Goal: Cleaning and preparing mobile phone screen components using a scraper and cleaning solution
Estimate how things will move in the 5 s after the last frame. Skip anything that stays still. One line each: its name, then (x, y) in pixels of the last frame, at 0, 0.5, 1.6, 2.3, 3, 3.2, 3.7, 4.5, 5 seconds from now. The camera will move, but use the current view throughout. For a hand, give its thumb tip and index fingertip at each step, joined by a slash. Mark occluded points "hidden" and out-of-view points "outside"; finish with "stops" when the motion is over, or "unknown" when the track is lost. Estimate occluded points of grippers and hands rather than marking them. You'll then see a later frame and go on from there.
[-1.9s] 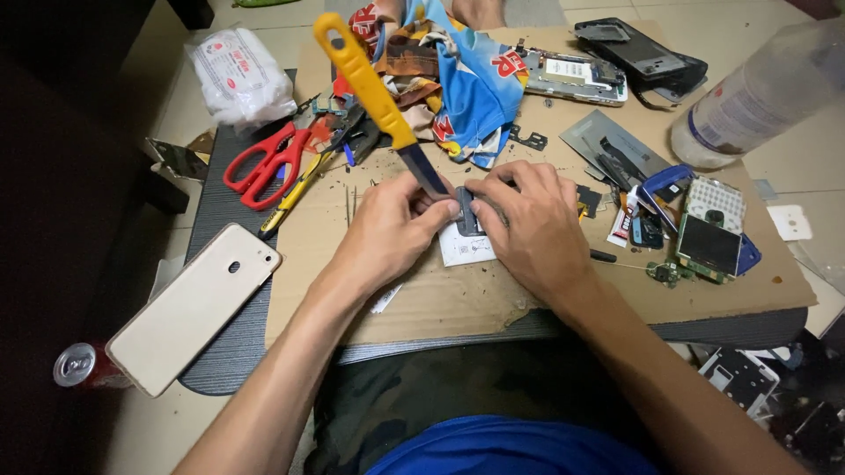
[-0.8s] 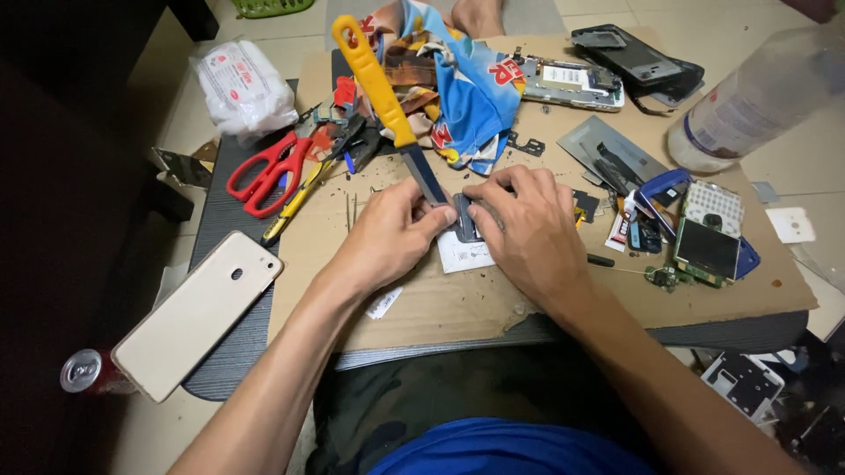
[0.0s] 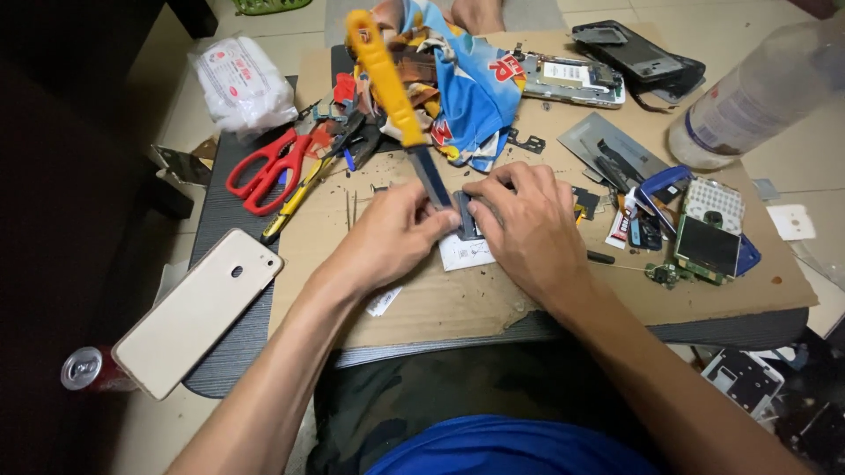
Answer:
yellow-handled knife: (407, 127) (339, 114) (326, 140) (330, 145) stops
black phone screen frame: (474, 214) (477, 213) (472, 212) (470, 214) (476, 215) (476, 215) (475, 220) (481, 223) (493, 218)
metal tweezers: (351, 210) (351, 210) (351, 210) hidden hidden hidden hidden (429, 221) (426, 212)
left hand: (447, 216)/(446, 222) (408, 190)/(411, 178) (364, 202)/(333, 183) (376, 253)/(365, 240) (444, 233)/(443, 229) (446, 232)/(442, 235) (453, 238)/(446, 242) (448, 221)/(436, 224) (444, 211)/(438, 210)
right hand: (473, 201)/(468, 193) (480, 192)/(471, 185) (456, 228)/(467, 232) (470, 214)/(463, 217) (476, 202)/(471, 187) (479, 201)/(473, 185) (478, 200)/(472, 193) (463, 233)/(453, 210) (491, 184)/(486, 190)

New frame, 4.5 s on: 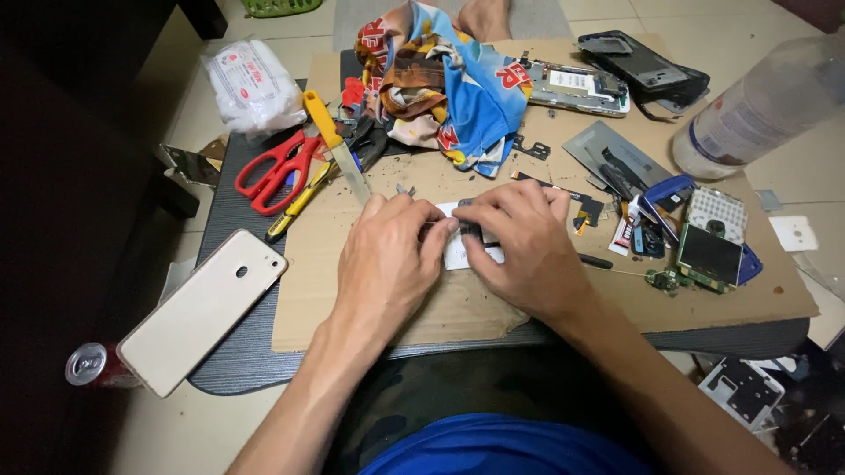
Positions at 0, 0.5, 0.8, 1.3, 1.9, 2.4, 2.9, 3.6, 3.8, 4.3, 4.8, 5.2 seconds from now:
black phone screen frame: (483, 227) (495, 222) (505, 223) (478, 225) (478, 228) (484, 221) (481, 223) (486, 222) (487, 222) (486, 221) (490, 224) (476, 222)
metal tweezers: (433, 224) (430, 216) (433, 218) (438, 232) (441, 229) (440, 224) (442, 231) (444, 229) (443, 230) (449, 235) (433, 227) (438, 236)
left hand: (451, 225)/(439, 228) (447, 214)/(441, 214) (441, 218)/(434, 219) (448, 232)/(443, 242) (449, 230)/(458, 227) (452, 224)/(457, 219) (457, 228)/(466, 223) (459, 231)/(466, 225) (460, 228)/(467, 223) (464, 234)/(469, 232) (444, 224)/(447, 222) (450, 234)/(442, 249)
right hand: (465, 237)/(456, 214) (494, 189)/(489, 194) (527, 175)/(516, 197) (478, 207)/(467, 193) (474, 213)/(471, 213) (485, 201)/(482, 206) (481, 210)/(473, 207) (490, 200)/(484, 206) (484, 208)/(484, 213) (490, 211)/(494, 222) (505, 159)/(507, 204) (473, 200)/(474, 185)

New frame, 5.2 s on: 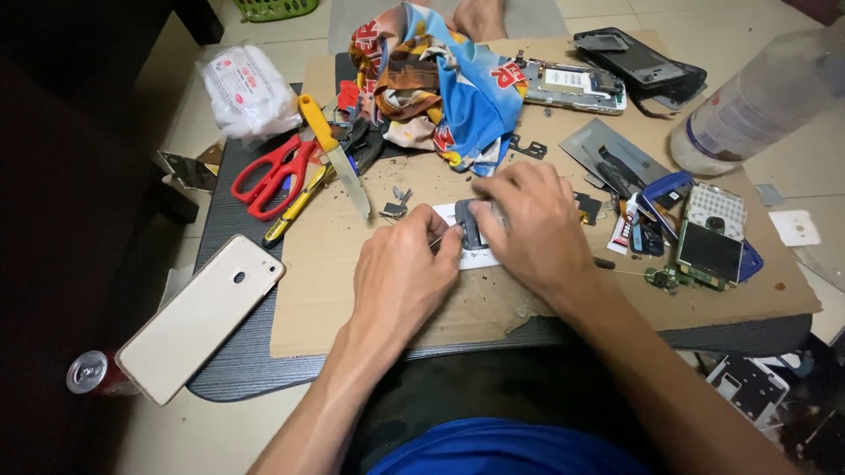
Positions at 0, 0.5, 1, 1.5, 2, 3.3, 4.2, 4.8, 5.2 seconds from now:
black phone screen frame: (478, 223) (479, 225) (479, 226) (480, 226) (494, 209) (491, 236) (479, 236) (512, 225) (512, 225)
metal tweezers: (440, 237) (447, 219) (444, 217) (443, 218) (424, 201) hidden (380, 213) stops
plastic bag of cotton wool: (250, 92) (250, 92) (250, 92) (250, 92) (250, 92) (250, 92) (250, 92) (265, 139) (305, 150)
left hand: (452, 235)/(444, 250) (454, 218)/(443, 233) (455, 219)/(439, 234) (452, 216)/(441, 233) (436, 194)/(434, 202) (402, 207)/(403, 190) (257, 165)/(226, 142) (331, 150)/(332, 141) (370, 188)/(391, 171)
right hand: (475, 201)/(476, 186) (478, 203)/(471, 200) (478, 205)/(473, 202) (479, 203)/(472, 202) (516, 183)/(493, 174) (465, 208)/(474, 192) (469, 202)/(472, 194) (405, 179)/(397, 197) (378, 173)/(392, 213)

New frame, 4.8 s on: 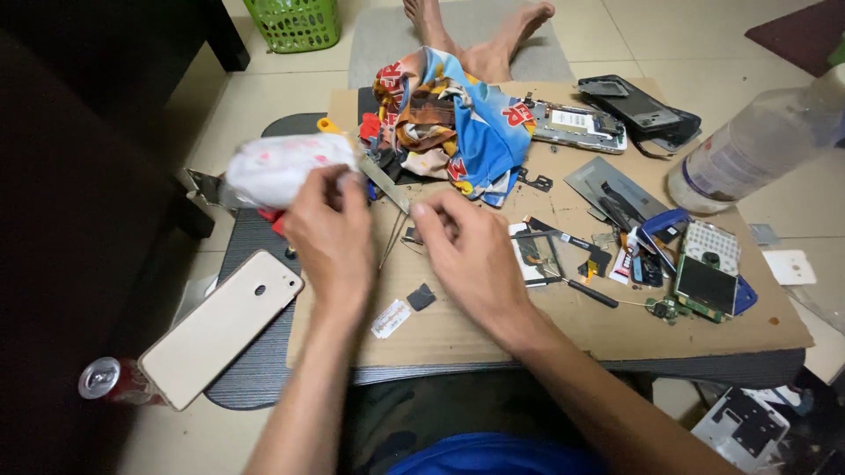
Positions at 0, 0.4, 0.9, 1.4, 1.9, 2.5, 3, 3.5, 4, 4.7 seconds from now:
metal tweezers: (392, 237) (392, 237) (392, 237) (392, 237) (392, 237) (392, 237) (389, 239) (441, 242) (450, 245) (444, 237)
plastic bag of cotton wool: (291, 170) (327, 181) (337, 173) (346, 169) (307, 134) (322, 137) stops
small cotton wad: hidden hidden hidden hidden (388, 245) (488, 210) (498, 203) (506, 220) (504, 220) (496, 225)
left hand: (350, 181)/(351, 173) (386, 217)/(405, 202) (384, 195)/(359, 206) (400, 205)/(375, 212) (336, 180)/(323, 181) (323, 166)/(305, 151) (383, 243)/(379, 239) (435, 249)/(441, 248) (454, 246)/(462, 247) (456, 240)/(458, 234)
right hand: (420, 211)/(411, 226) (393, 203)/(404, 241) (400, 232)/(409, 258) (402, 205)/(413, 229) (392, 261)/(400, 280) (493, 214)/(477, 199) (513, 209)/(496, 193) (498, 226)/(507, 207) (508, 212)/(506, 234) (500, 231)/(496, 220)

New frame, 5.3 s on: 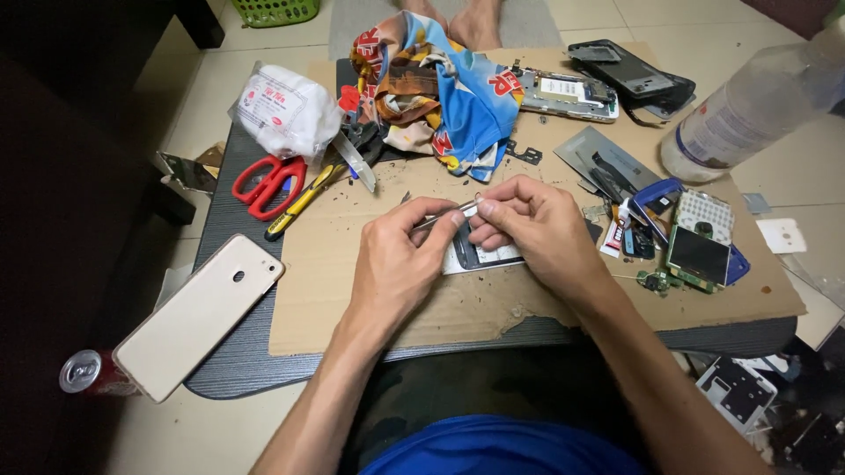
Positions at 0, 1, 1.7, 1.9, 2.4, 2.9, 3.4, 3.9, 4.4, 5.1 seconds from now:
metal tweezers: (438, 218) (435, 220) (444, 223) (442, 225) (443, 220) (422, 200) (409, 186) (435, 214) (443, 212) (451, 218)
small cotton wad: (478, 202) (469, 211) (478, 212) (478, 212) (475, 202) (464, 167) (448, 153) (468, 192) (481, 192) (491, 198)
clear plastic solution bottle: (746, 112) (746, 112) (746, 112) (746, 112) (746, 112) (746, 112) (746, 112) (753, 90) (620, 153) (609, 171)
left hand: (454, 219)/(460, 210) (452, 218)/(461, 212) (458, 228)/(462, 218) (458, 227)/(460, 219) (455, 222)/(455, 218) (439, 193)/(444, 190) (428, 177)/(428, 175) (448, 209)/(446, 213) (462, 207)/(457, 208) (472, 211)/(467, 213)
right hand: (486, 205)/(479, 199) (485, 220)/(474, 206) (485, 225)/(482, 208) (488, 223)/(490, 205) (496, 204)/(493, 187) (470, 190)/(435, 204) (570, 158)/(553, 156) (699, 99)/(813, 64) (591, 178)/(622, 106) (591, 206)/(586, 136)

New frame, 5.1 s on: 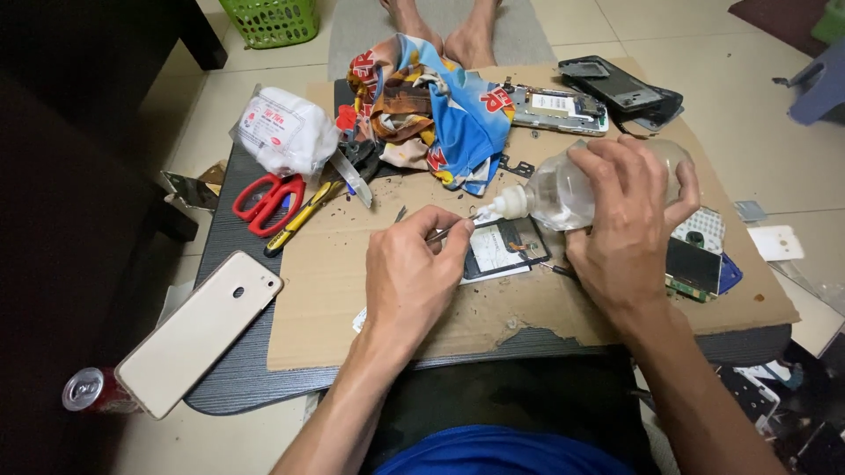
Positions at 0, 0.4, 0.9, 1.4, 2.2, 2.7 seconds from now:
black phone screen frame: (500, 244) (500, 244) (500, 244) (500, 244) (500, 244) (480, 256)
metal tweezers: (444, 234) (443, 235) (444, 236) (441, 239) (444, 257) (457, 270)
small cotton wad: (483, 214) (481, 215) (483, 216) (477, 226) (458, 250) (468, 261)
clear plastic solution bottle: (597, 186) (599, 184) (597, 187) (707, 105) (738, 137) (738, 137)
left hand: (464, 226)/(460, 228) (461, 228)/(457, 231) (463, 230)/(459, 231) (458, 232)/(454, 234) (445, 263)/(446, 261) (458, 281)/(454, 286)
right hand: (582, 219)/(574, 152) (595, 220)/(578, 150) (584, 217)/(574, 154) (641, 133)/(756, 68) (519, 201)/(514, 208) (485, 220)/(483, 217)

